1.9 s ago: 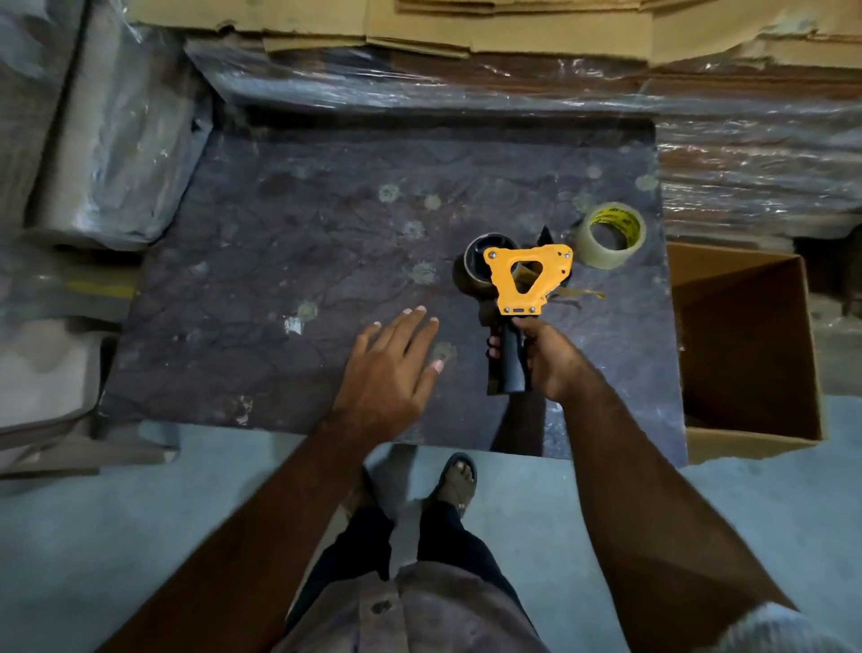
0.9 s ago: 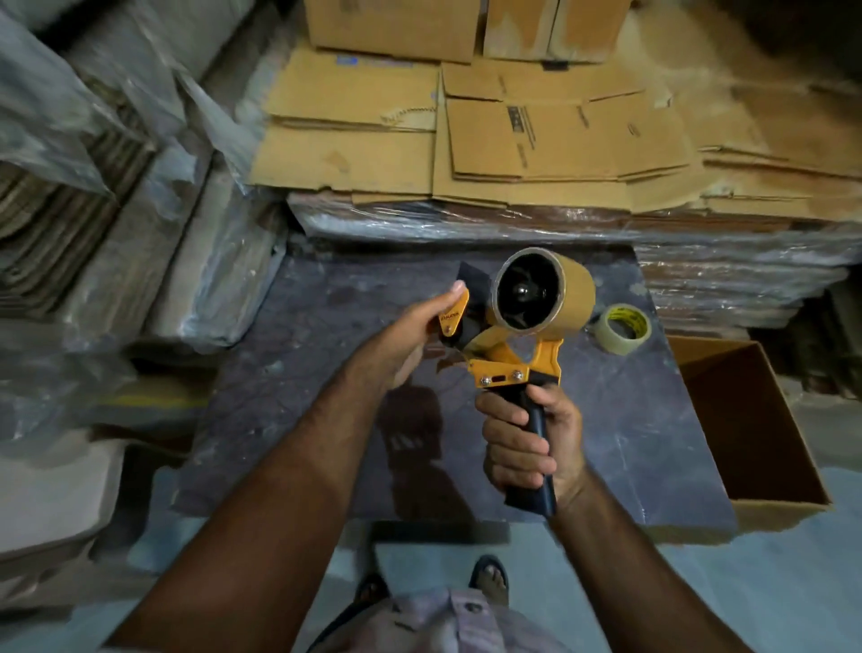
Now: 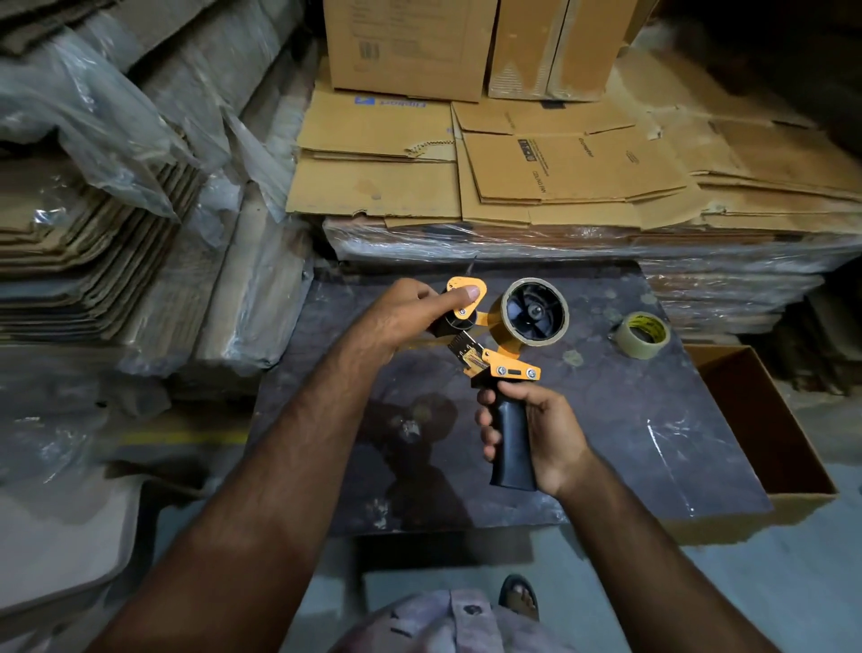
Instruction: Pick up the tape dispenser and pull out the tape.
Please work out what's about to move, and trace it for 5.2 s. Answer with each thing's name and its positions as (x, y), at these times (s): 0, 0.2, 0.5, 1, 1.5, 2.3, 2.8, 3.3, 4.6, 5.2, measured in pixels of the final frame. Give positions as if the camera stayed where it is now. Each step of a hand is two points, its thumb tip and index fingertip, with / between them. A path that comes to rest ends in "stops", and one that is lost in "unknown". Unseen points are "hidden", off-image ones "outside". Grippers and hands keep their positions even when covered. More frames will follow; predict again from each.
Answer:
orange and black tape dispenser: (504, 364) (498, 362) (503, 357) (582, 345) (711, 377) (717, 347) (691, 366) (703, 363) (574, 367) (566, 409)
brown tape roll: (532, 312) (521, 313) (524, 309) (603, 298) (748, 324) (767, 291) (732, 303) (743, 302) (584, 305) (577, 360)
left hand: (477, 289)/(452, 315) (466, 287)/(448, 315) (452, 289)/(445, 293) (496, 304)/(489, 305) (616, 279)/(605, 278) (673, 320)/(609, 276) (637, 343)/(590, 290) (640, 358)/(593, 295) (516, 289)/(505, 297) (536, 360)/(511, 348)
right hand: (492, 388)/(486, 400) (484, 392)/(488, 407) (491, 386)/(496, 402) (575, 373)/(574, 395) (701, 416)/(694, 437) (694, 377)/(703, 399) (670, 398)/(677, 418) (681, 393)/(683, 412) (597, 358)/(578, 407) (587, 405)/(570, 453)

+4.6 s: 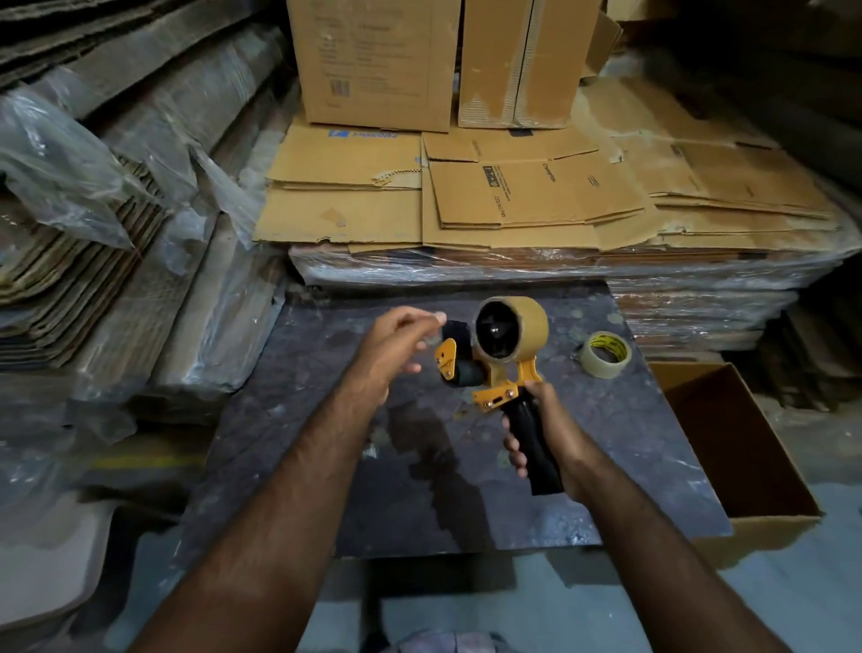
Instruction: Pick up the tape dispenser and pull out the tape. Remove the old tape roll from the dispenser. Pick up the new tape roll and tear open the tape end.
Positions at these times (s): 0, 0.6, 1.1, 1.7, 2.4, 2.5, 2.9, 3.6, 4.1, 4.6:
orange and black tape dispenser: (501, 390) (510, 432) (527, 447) stops
brown tape roll: (510, 329) (518, 383) (533, 398) (531, 401) (538, 403) (540, 399) (541, 335) (525, 319) stops
clear tape roll with yellow core: (605, 354) (605, 354) (605, 354) (605, 354) (605, 354) (605, 354) (605, 354) (605, 354) (603, 348) (526, 333)
left hand: (441, 315)/(436, 322) (481, 383)/(461, 371) (508, 392)/(492, 386) (530, 394)/(508, 409) (534, 396)/(513, 396) (537, 393)/(514, 390) (530, 312)/(530, 336) (510, 301)/(514, 320) (540, 312)/(533, 330) (507, 330)/(495, 304)
right hand: (526, 381)/(506, 431) (531, 427)/(510, 477) (555, 436)/(556, 460) (538, 402)/(546, 414) (545, 407)/(561, 409) (548, 401)/(564, 402) (555, 337)/(559, 343) (515, 322)/(518, 344) (587, 343)/(598, 343) (530, 339)/(528, 325)

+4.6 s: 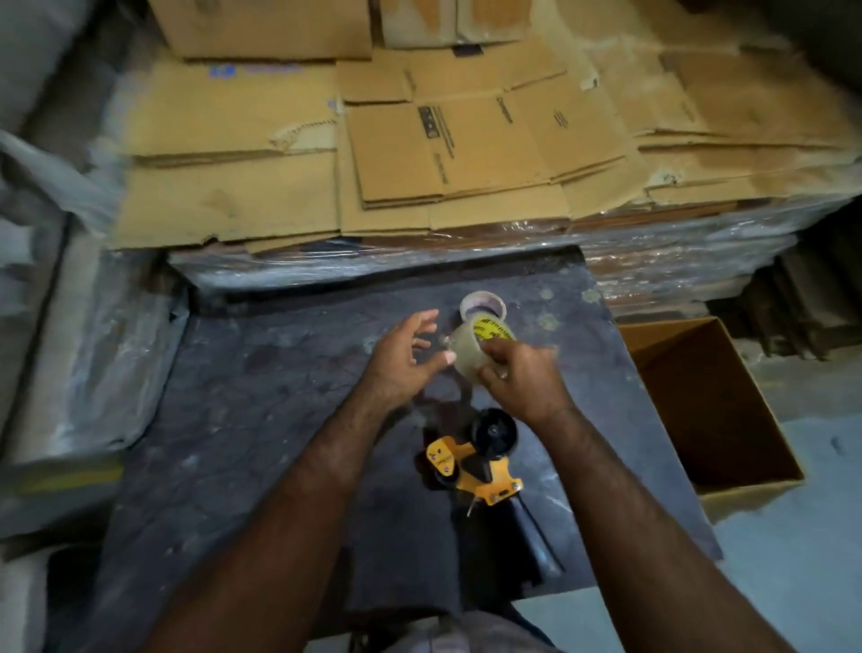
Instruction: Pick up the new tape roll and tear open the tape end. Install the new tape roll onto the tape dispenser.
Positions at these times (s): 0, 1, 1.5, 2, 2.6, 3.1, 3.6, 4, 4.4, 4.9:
clear tape roll with yellow core: (480, 346) (410, 419) (504, 381) (500, 367) (491, 392) (504, 431) (498, 430) (486, 428) (487, 431) (491, 424)
left hand: (452, 356)/(436, 318) (364, 414)/(357, 408) (456, 363)/(460, 336) (451, 342)/(452, 348) (452, 381)/(442, 377) (471, 442)/(466, 446) (462, 475)/(459, 483) (460, 484)/(458, 490) (456, 489)/(456, 491) (452, 461)/(433, 459)
right hand: (480, 367)/(479, 343) (382, 452)/(411, 439) (496, 382)/(507, 385) (505, 365)/(514, 367) (487, 388)/(505, 379) (498, 446)/(510, 412) (518, 462)/(485, 390) (513, 459)/(468, 390) (517, 457)/(463, 394) (515, 457)/(471, 384)

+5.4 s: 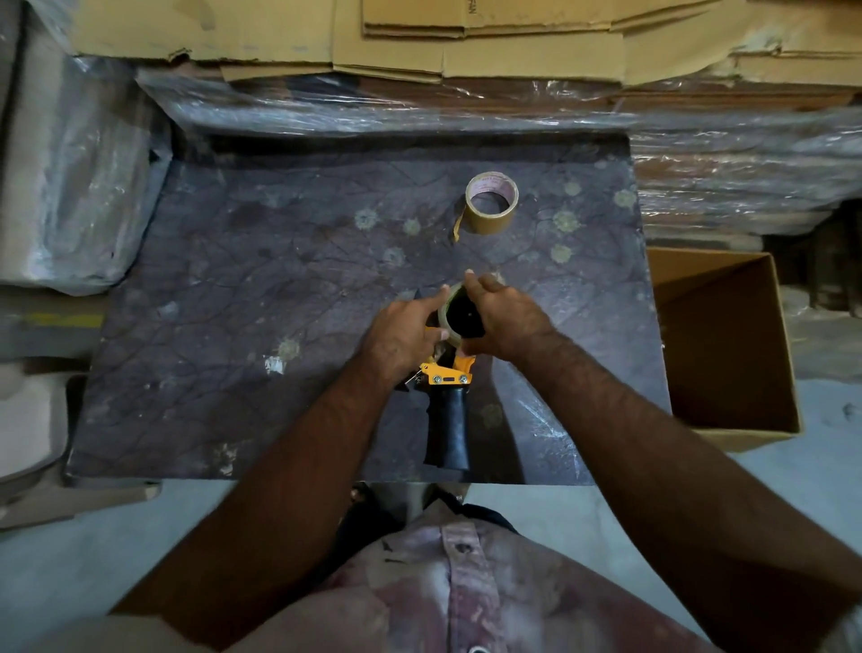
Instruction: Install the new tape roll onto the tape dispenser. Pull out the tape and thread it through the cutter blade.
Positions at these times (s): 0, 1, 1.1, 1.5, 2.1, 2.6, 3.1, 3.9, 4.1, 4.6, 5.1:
orange and black tape dispenser: (446, 374) (455, 379) (455, 379) (455, 379) (455, 379) (456, 385) (389, 400) outside hidden hidden hidden
clear tape roll with yellow core: (466, 314) (473, 317) (474, 316) (471, 324) (467, 323) (469, 328) (442, 305) (314, 312) (430, 356) (655, 329) (760, 212)
left hand: (445, 330)/(447, 279) (479, 354)/(458, 275) (481, 348)/(459, 275) (477, 350)/(454, 289) (441, 329)/(421, 287) (407, 360)/(407, 323) (362, 355)/(370, 296) (318, 262)/(308, 264) (350, 288)/(335, 284) (320, 250)/(315, 257) (208, 181)/(220, 179)
right hand: (463, 352)/(470, 267) (501, 300)/(493, 320) (501, 297)/(493, 321) (494, 304)/(494, 329) (538, 323)/(509, 353) (490, 370)/(439, 417) (426, 388)/(419, 412) (300, 430)/(262, 484) (352, 450)/(306, 491) (492, 435)/(429, 492) (570, 373)/(517, 409)

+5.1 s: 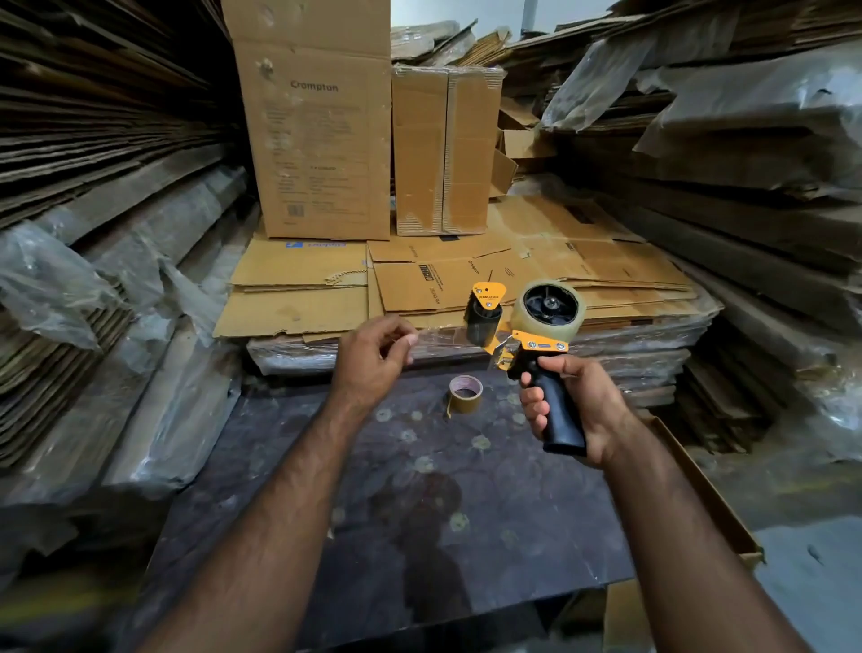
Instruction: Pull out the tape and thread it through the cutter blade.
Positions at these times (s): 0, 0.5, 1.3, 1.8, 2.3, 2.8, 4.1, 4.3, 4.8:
orange and black tape dispenser: (533, 345) (510, 350) (502, 354) (473, 375) (445, 397) (473, 438) (630, 557) (625, 550) (633, 539)
clear tape roll with yellow core: (548, 311) (519, 312) (516, 319) (492, 320) (410, 434) (494, 404) (631, 547) (624, 543) (638, 531)
left hand: (411, 337)/(412, 338) (435, 302)/(439, 287) (472, 374)/(442, 303) (419, 308)/(427, 321) (416, 307)/(424, 338) (439, 382)/(437, 375) (596, 483)/(594, 501) (595, 491)/(575, 497) (569, 483)/(561, 481)
right hand: (534, 367)/(523, 381) (514, 376)/(507, 393) (502, 377)/(494, 393) (485, 404)/(483, 424) (490, 432)/(493, 404) (509, 495)/(511, 488) (648, 623)/(651, 636) (643, 613)/(645, 628) (640, 600)/(645, 612)

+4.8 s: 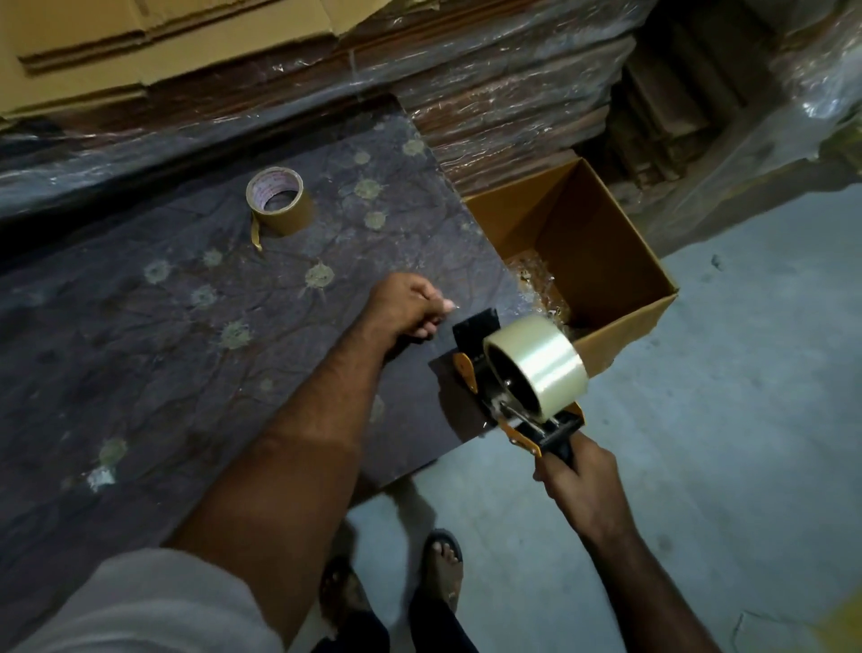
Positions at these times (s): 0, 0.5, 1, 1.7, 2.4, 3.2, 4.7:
orange and black tape dispenser: (520, 407) (496, 398) (512, 430) (545, 484) (576, 541) (452, 633) (332, 270)
clear tape roll with yellow core: (536, 365) (492, 353) (509, 374) (557, 424) (594, 468) (564, 518) (281, 267)
left hand: (449, 308)/(436, 308) (444, 282)/(444, 299) (443, 322)/(446, 326) (501, 391)/(451, 310) (493, 398)/(451, 322) (278, 476)/(293, 494) (232, 315)/(232, 320)
right hand: (534, 451)/(539, 469) (516, 437)/(521, 446) (533, 466)/(541, 469) (564, 541)/(569, 545) (569, 592)/(591, 603) outside (325, 321)/(364, 313)

